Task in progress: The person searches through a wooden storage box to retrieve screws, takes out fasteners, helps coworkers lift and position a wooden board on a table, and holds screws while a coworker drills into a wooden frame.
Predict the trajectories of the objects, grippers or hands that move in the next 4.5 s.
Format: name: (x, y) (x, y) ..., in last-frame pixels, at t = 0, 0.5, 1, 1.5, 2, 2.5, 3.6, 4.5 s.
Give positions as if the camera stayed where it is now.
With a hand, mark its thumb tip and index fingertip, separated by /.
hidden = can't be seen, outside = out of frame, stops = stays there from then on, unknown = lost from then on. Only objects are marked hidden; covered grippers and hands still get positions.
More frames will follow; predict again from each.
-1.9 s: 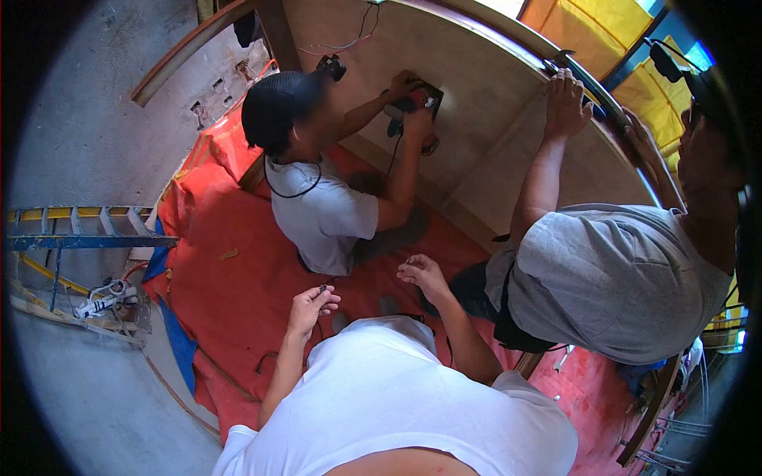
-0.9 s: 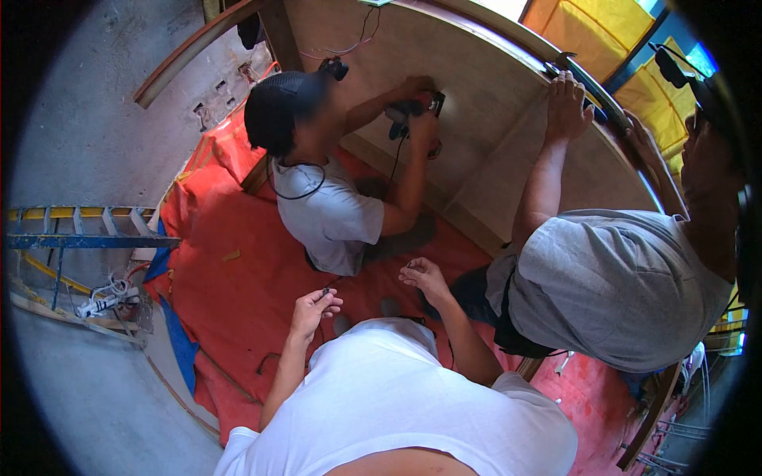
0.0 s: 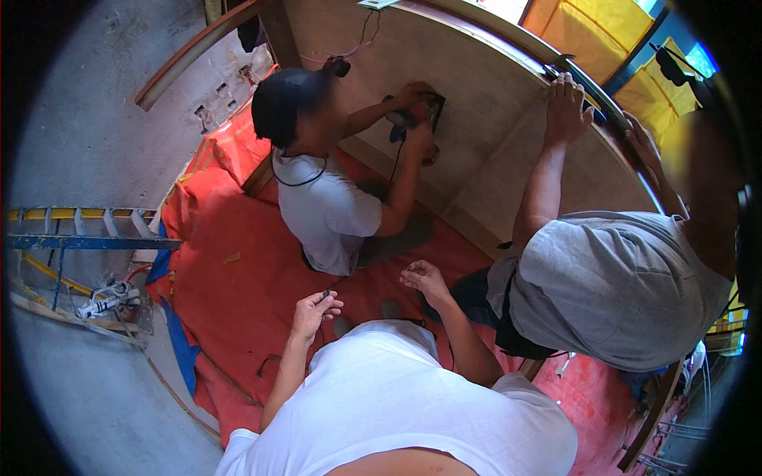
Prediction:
small bunch of dark screws: (326, 293) (326, 292) (326, 292) (326, 294) (327, 292) (326, 292) (324, 295) (367, 276)
single dark screw: (411, 265) (411, 264) (410, 264) (410, 265) (409, 265) (417, 248) (422, 211) hidden
left hand: (330, 297)/(335, 294) (330, 296)/(334, 294) (329, 297)/(334, 295) (330, 298)/(334, 296) (331, 297)/(335, 294) (329, 296)/(334, 293) (329, 298)/(333, 296) (366, 280)/(380, 284)
right hand: (407, 272)/(410, 270) (406, 270)/(409, 268) (407, 270)/(409, 268) (406, 272)/(408, 269) (406, 270)/(408, 268) (419, 253)/(419, 247) (421, 213)/(426, 209) (379, 278)/(361, 284)

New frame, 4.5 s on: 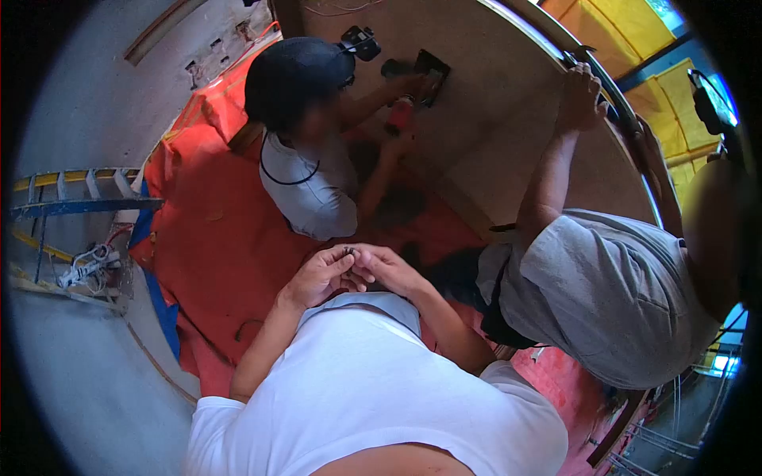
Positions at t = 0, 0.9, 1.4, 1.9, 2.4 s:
small bunch of dark screws: (349, 251) (349, 258) (354, 270) stops
left hand: (348, 255)/(363, 261) (341, 262)/(352, 276) (353, 278)/(362, 291) (354, 276)/(361, 288) (351, 272)/(361, 283)
right hand: (363, 254)/(343, 258) (355, 273)/(347, 270) (357, 303)/(356, 286) (356, 298)/(352, 280) (353, 295)/(345, 274)

